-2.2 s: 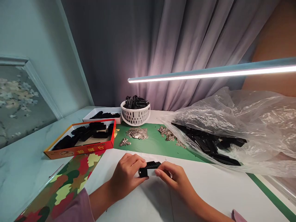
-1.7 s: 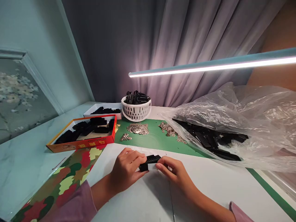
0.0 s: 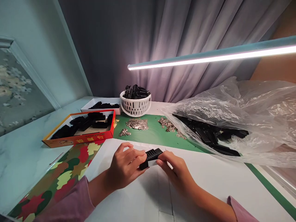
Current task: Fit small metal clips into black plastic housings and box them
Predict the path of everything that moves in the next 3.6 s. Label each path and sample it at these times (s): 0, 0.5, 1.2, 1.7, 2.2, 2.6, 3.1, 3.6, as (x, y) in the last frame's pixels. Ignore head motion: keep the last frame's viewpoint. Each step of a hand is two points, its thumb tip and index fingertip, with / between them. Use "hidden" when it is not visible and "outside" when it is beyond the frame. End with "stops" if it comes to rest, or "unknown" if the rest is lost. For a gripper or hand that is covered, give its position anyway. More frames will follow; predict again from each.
black plastic housing: (150, 158) (152, 159) (154, 161) (154, 163) (154, 164) (154, 165) (153, 167) (152, 171)
left hand: (147, 162)/(146, 158) (145, 163)/(147, 162) (145, 168)/(146, 173) (146, 171)/(146, 178) (147, 170)/(145, 179) (147, 171)/(144, 183) (146, 170)/(146, 184) (153, 179)/(146, 168)
right hand: (158, 159)/(162, 168) (159, 161)/(162, 169) (159, 163)/(164, 172) (160, 163)/(164, 172) (160, 164)/(166, 173) (161, 165)/(166, 171) (158, 168)/(168, 163) (158, 169)/(151, 161)

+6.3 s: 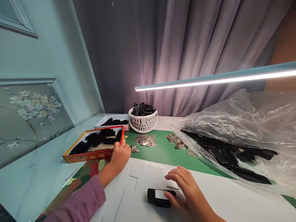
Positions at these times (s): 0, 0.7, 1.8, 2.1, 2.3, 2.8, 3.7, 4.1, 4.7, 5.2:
black plastic housing: (161, 197) (161, 197) (156, 191) (156, 191) (156, 192) (162, 188) (159, 185) (158, 193) (181, 199) (185, 219)
right hand: (169, 187)/(167, 180) (169, 179)/(168, 188) (176, 176)/(170, 177) (179, 177)/(171, 171) (177, 176)/(171, 170) (174, 177)/(173, 176) (176, 182)/(177, 183) (172, 175)/(166, 182) (171, 189)/(165, 184) (173, 197)/(158, 192)

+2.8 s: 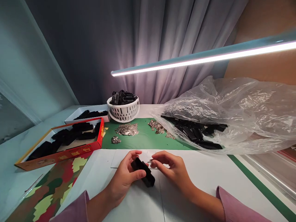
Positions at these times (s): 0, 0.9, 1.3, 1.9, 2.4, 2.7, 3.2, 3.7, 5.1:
black plastic housing: (143, 172) (140, 171) (140, 178) (160, 178) (162, 193) (162, 193) (163, 193) (162, 193) (156, 194)
left hand: (147, 168)/(141, 153) (148, 178)/(134, 168) (148, 187)/(134, 178) (145, 178)/(146, 166) (149, 179)/(156, 172) (150, 180)/(155, 174) (151, 180)/(155, 173) (150, 179)/(155, 173) (147, 180)/(146, 186)
right hand: (153, 161)/(153, 160) (155, 164)/(156, 165) (151, 160)/(146, 167) (150, 173)/(145, 169) (152, 180)/(138, 178) (151, 178)/(136, 177) (152, 181)/(141, 185) (150, 179)/(137, 175) (150, 180)/(141, 169)

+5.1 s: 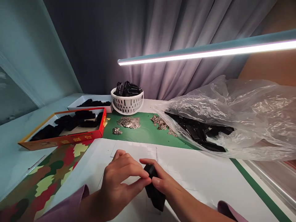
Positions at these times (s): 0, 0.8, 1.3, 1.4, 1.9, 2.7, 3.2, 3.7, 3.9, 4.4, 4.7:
black plastic housing: (154, 187) (162, 175) (156, 183) (156, 181) (158, 167) stops
left hand: (148, 173)/(147, 178) (149, 177)/(150, 182) (142, 168)/(143, 173) (141, 166)/(143, 168) (149, 188)/(153, 193) (153, 207)/(161, 221) (158, 213)/(160, 221) (154, 210)/outside (154, 211)/outside (157, 211)/(159, 221) (157, 216)/outside
right hand: (150, 174)/(141, 162) (148, 175)/(155, 176) (145, 198)/(153, 182) (145, 198)/(147, 176) (150, 192)/(163, 205) (162, 221)/outside outside stops

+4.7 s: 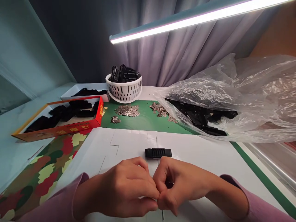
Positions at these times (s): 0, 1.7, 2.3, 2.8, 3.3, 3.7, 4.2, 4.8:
black plastic housing: (158, 153) (155, 143) (155, 144) (154, 151) (153, 155) stops
left hand: (157, 199)/(162, 207) (147, 150)/(145, 145) (143, 149)/(145, 147) (148, 154)/(144, 153) (147, 153)/(147, 148) (146, 153)/(149, 149) (147, 155)/(151, 148) (146, 155)/(148, 145)

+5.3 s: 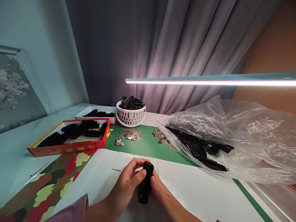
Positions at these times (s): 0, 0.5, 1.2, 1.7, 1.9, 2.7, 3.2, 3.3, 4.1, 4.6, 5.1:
black plastic housing: (145, 183) (132, 179) (134, 183) (134, 182) (134, 182) (133, 180) (132, 203) (133, 206) (139, 215) (143, 218) (143, 221)
left hand: (146, 168)/(147, 166) (140, 162)/(142, 170) (143, 163)/(143, 174) (141, 161)/(143, 173) (140, 161)/(142, 173) (139, 162)/(139, 174) (142, 181)/(143, 214) (143, 185)/outside (156, 197)/outside (155, 206)/(146, 219) (152, 211)/outside
right hand: (150, 174)/(137, 169) (144, 184)/(138, 201) (142, 182)/(135, 196) (143, 184)/(135, 196) (142, 186)/(135, 197) (142, 184)/(139, 195) (148, 192)/(142, 174) (149, 202)/(140, 180) (158, 201)/(139, 199) (155, 213)/(143, 209) (156, 214)/(147, 211)

